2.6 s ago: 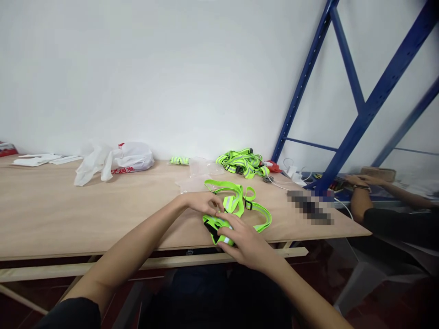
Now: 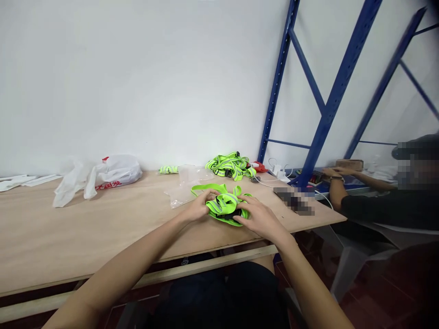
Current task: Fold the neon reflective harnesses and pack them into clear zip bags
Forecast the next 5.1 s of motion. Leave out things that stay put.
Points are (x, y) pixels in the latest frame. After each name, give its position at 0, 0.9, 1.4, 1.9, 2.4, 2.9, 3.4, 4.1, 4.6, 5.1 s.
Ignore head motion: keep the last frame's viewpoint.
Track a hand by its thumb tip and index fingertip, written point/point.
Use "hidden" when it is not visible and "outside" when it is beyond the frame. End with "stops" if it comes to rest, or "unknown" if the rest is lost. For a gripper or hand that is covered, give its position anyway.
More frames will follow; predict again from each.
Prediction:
neon green reflective harness: (224, 204) (222, 203) (222, 197) (224, 200) (225, 201) (226, 200) (224, 225) (221, 220) (241, 178) (216, 175)
left hand: (215, 209)/(219, 196) (215, 203)/(214, 193) (206, 197)/(204, 190) (213, 194)/(206, 205) (226, 218)/(225, 195) (221, 220)/(232, 207) (219, 205)/(224, 197) (221, 191)/(223, 179) (207, 183)/(206, 158) (222, 204)/(226, 180)
right hand: (236, 215)/(233, 209) (226, 217)/(224, 208) (246, 204)/(242, 200) (263, 192)/(263, 189) (232, 210)/(229, 202) (229, 215)/(223, 213) (232, 206)/(229, 195) (208, 202)/(209, 193) (237, 156)/(242, 155) (223, 149)/(225, 149)

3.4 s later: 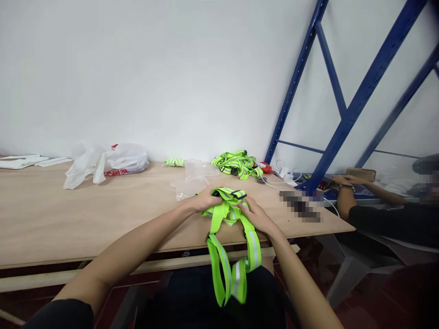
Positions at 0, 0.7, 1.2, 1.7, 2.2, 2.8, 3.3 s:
neon green reflective harness: (230, 222) (228, 217) (254, 177) (226, 172) (222, 177) (213, 200) (214, 201)
left hand: (227, 202)/(232, 195) (231, 188)/(233, 176) (219, 179)/(218, 154) (232, 201)/(235, 178) (210, 171)/(215, 176) (221, 196)/(219, 189) (221, 197)/(221, 188)
right hand: (239, 204)/(236, 193) (217, 198)/(217, 189) (252, 154)/(256, 153) (235, 146)/(236, 146) (235, 171)/(235, 166) (218, 200)/(215, 187) unknown

